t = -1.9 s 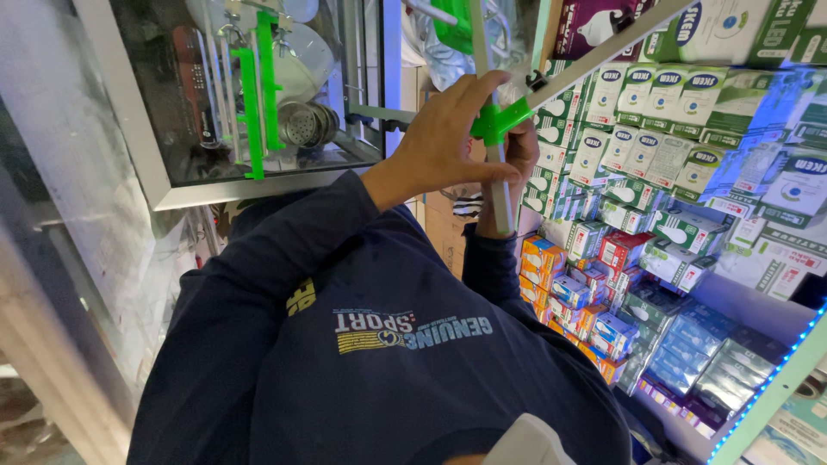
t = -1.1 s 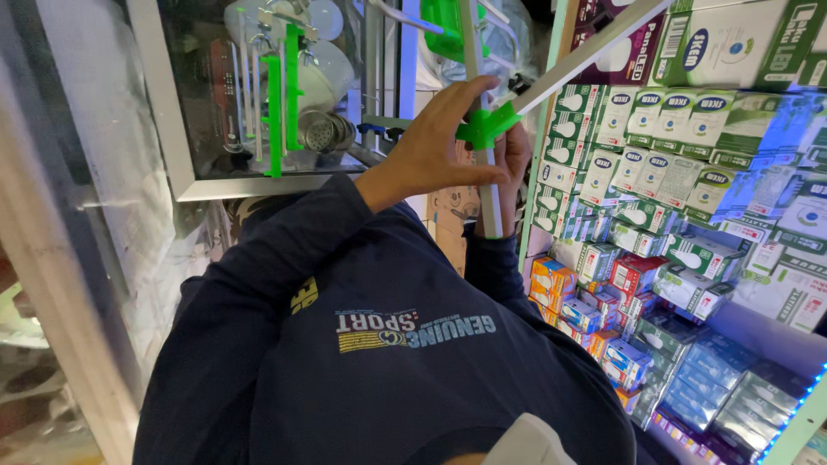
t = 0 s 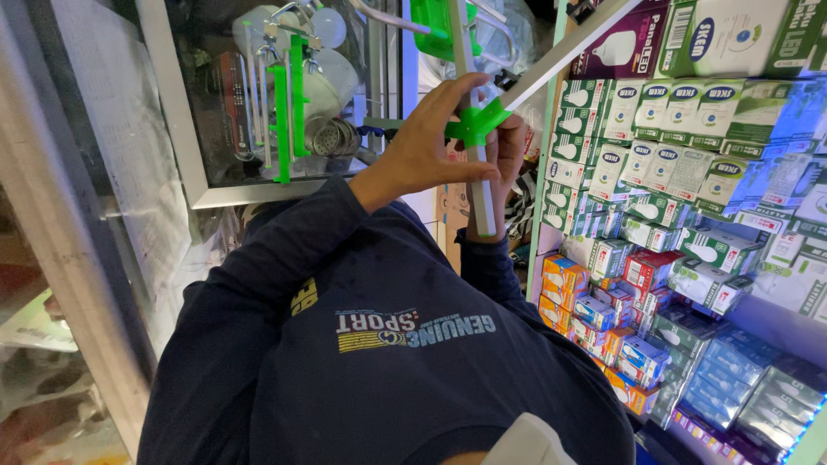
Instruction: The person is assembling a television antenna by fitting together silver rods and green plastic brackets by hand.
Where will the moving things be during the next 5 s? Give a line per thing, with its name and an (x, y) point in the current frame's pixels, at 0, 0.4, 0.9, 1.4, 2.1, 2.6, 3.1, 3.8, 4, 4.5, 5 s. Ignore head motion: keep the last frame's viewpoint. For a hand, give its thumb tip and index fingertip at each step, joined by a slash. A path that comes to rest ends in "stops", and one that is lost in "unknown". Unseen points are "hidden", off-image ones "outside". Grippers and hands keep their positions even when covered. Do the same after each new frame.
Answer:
silver antenna assembly with green brackets: (474, 124) (473, 122) (469, 121) (467, 121) (458, 119) (453, 116) (428, 119) (363, 107) (365, 108) (373, 109) (366, 104)
left hand: (493, 180)/(484, 76) (490, 180)/(481, 75) (487, 177)/(477, 74) (486, 175)/(473, 74) (472, 172)/(456, 70) (463, 167)/(446, 73) (429, 154)/(426, 81) (366, 125)/(356, 38) (368, 125)/(364, 44) (384, 129)/(374, 55) (378, 125)/(363, 46)
right hand: (494, 128)/(491, 117) (490, 129)/(486, 124) (486, 130)/(485, 124) (490, 128)/(480, 122) (476, 116)/(464, 123) (468, 127)/(473, 108) (490, 94)/(481, 98) (395, 110)/(403, 94) (392, 101)/(397, 97) (414, 107)/(418, 98) (401, 119)/(408, 113)

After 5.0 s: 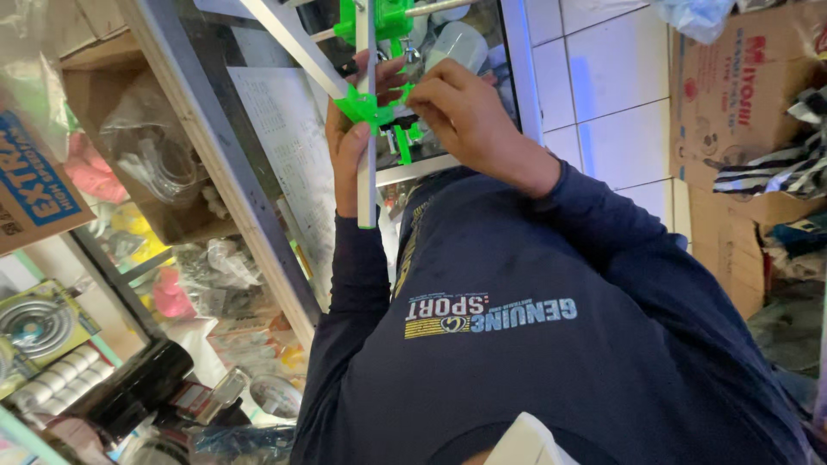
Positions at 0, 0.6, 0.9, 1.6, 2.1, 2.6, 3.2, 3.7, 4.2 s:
silver antenna assembly with green brackets: (363, 108) (369, 106) (373, 110) (386, 107) (387, 109) (388, 111) (392, 112) (394, 112) (395, 94)
left hand: (363, 125)/(361, 56) (371, 121)/(370, 53) (374, 121)/(376, 49) (386, 125)/(384, 46) (385, 126)/(388, 55) (389, 125)/(389, 46) (393, 127)/(392, 50) (395, 128)/(395, 50) (391, 117)/(393, 40)
right hand: (416, 106)/(413, 100) (413, 124)/(406, 107) (413, 124)/(406, 108) (418, 109)/(426, 103) (417, 123)/(424, 116) (422, 122)/(437, 121) (432, 123)/(438, 114) (425, 118)/(440, 122) (433, 121)/(442, 90)

